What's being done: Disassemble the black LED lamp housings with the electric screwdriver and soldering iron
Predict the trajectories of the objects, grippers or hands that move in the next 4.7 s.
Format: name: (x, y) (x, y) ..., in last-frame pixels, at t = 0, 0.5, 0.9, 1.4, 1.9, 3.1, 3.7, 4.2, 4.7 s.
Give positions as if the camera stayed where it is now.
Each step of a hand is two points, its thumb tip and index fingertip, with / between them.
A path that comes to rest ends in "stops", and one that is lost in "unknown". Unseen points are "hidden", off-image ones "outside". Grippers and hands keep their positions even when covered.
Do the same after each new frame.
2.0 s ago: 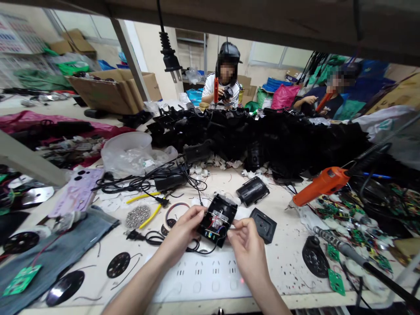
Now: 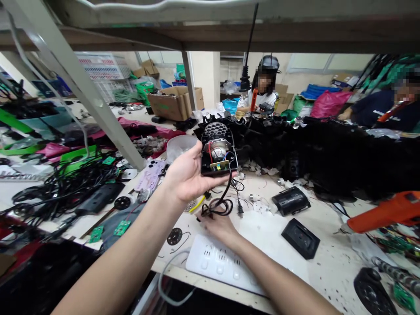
black LED lamp housing: (218, 151) (247, 223) (252, 246) (252, 264) (250, 245) (249, 228) (247, 227) (243, 226) (244, 235)
black power cord with plug: (217, 208) (303, 293) (301, 300) (296, 300) (294, 298) (287, 290) (291, 293) (287, 277) (278, 281)
small green circuit board with wires: (220, 165) (246, 241) (250, 265) (249, 283) (247, 265) (247, 244) (245, 245) (243, 245) (243, 253)
left hand: (201, 142)/(220, 144) (239, 201)/(251, 209) (245, 232)/(256, 235) (249, 249)/(260, 260) (244, 231)/(255, 236) (241, 217)/(248, 216) (239, 220)/(247, 216) (235, 220)/(240, 213) (233, 226)/(241, 223)
right hand: (201, 214)/(198, 215) (302, 273)/(291, 266) (307, 281)/(286, 277) (301, 280)/(282, 273) (299, 279)/(286, 275) (304, 290)/(286, 278) (302, 283)/(291, 270) (256, 286)/(253, 292) unknown

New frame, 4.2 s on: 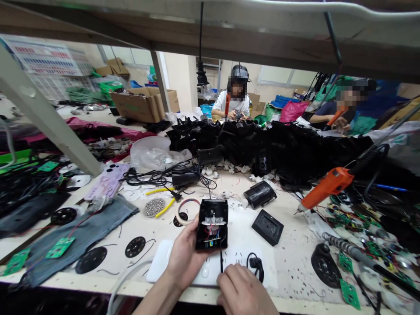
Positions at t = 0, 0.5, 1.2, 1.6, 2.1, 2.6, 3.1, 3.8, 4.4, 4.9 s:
black LED lamp housing: (213, 224) (212, 233) (214, 237) (214, 234) (217, 229) (216, 229) (207, 218) (208, 211) (207, 212) (208, 215)
black power cord with plug: (255, 268) (244, 272) (221, 282) (221, 282) (223, 277) (227, 291) (236, 259) (229, 257) (226, 260) (221, 267)
small green circuit board with wires: (212, 243) (211, 252) (213, 257) (213, 254) (216, 246) (214, 247) (219, 242) (215, 237) (214, 236) (216, 240)
left hand: (203, 219)/(210, 212) (202, 226)/(210, 220) (203, 227)/(209, 225) (203, 226)/(211, 221) (205, 220)/(215, 213) (204, 219)/(208, 208) (197, 212)/(210, 209) (198, 206)/(210, 206) (197, 206)/(210, 207) (199, 208)/(211, 208)

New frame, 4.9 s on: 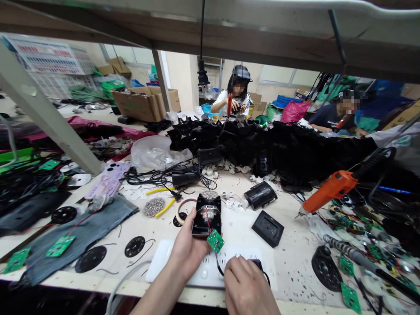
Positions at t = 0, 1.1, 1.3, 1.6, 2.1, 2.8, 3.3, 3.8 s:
black LED lamp housing: (207, 215) (214, 221) (215, 221) (213, 219) (215, 220) (222, 228) (231, 218) (230, 220)
black power cord with plug: (220, 269) (207, 284) stops
small green circuit board with wires: (215, 241) (211, 254) (213, 254) (213, 251) (212, 253) (213, 263) (219, 252) (218, 262)
left hand: (199, 209)/(211, 209) (204, 213)/(218, 214) (205, 213)/(218, 212) (203, 211)/(216, 212) (205, 212)/(218, 212) (210, 221)/(218, 211) (221, 212)/(224, 201) (220, 216)/(221, 206)
right hand: (232, 281)/(226, 289) (232, 253)/(227, 262) (236, 254)/(227, 256) (234, 263)/(218, 254) (239, 252)/(226, 246) (239, 243)/(228, 242) (241, 233)/(232, 237) (239, 233)/(236, 248)

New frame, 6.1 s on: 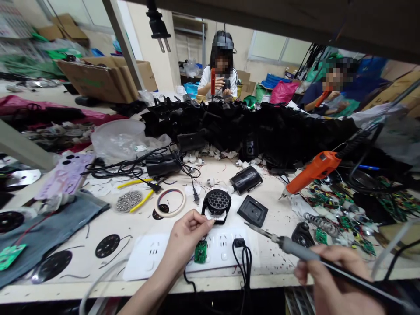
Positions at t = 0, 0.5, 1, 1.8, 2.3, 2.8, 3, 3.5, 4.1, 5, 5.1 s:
grey and black soldering iron: hidden (283, 251) (279, 252) (279, 249) (315, 261) (367, 285) (361, 283) (359, 287) (362, 276) (369, 290) (365, 289)

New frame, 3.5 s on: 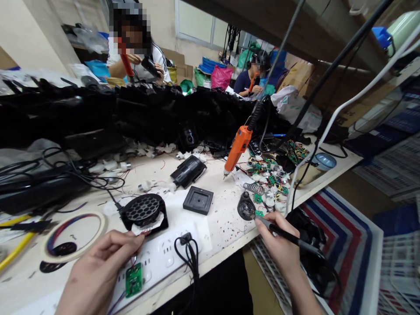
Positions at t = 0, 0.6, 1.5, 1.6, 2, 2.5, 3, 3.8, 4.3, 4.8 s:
grey and black soldering iron: (276, 229) (279, 219) (283, 227) (281, 228) (284, 225) (227, 257) (196, 251) (191, 248) (194, 245) (203, 234)
left hand: (146, 240)/(132, 246) (148, 238)/(133, 246) (147, 241)/(130, 247) (146, 240)/(131, 247) (145, 238)/(130, 248) (141, 241)/(129, 253) (142, 243)/(130, 254) (142, 241)/(130, 252) (140, 243)/(130, 252) (136, 248)/(126, 255)
right hand: (259, 219)/(264, 225) (281, 215)/(278, 212) (262, 216)/(265, 222) (261, 216)/(265, 225) (263, 214)/(268, 216) (203, 248)/(213, 250) (166, 248)/(180, 253) (164, 243)/(177, 249) (165, 241)/(178, 248) (177, 227)/(190, 238)

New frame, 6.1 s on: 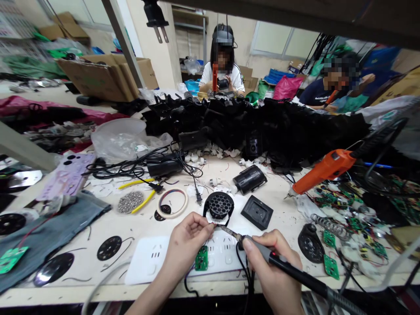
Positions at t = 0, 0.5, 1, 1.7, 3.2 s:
grey and black soldering iron: (272, 258) (267, 255) (265, 254) (320, 269) (275, 269)
right hand: (247, 239)/(252, 251) (241, 237)/(249, 249) (238, 237)/(245, 246) (294, 246)/(300, 256) (252, 251)/(259, 265)

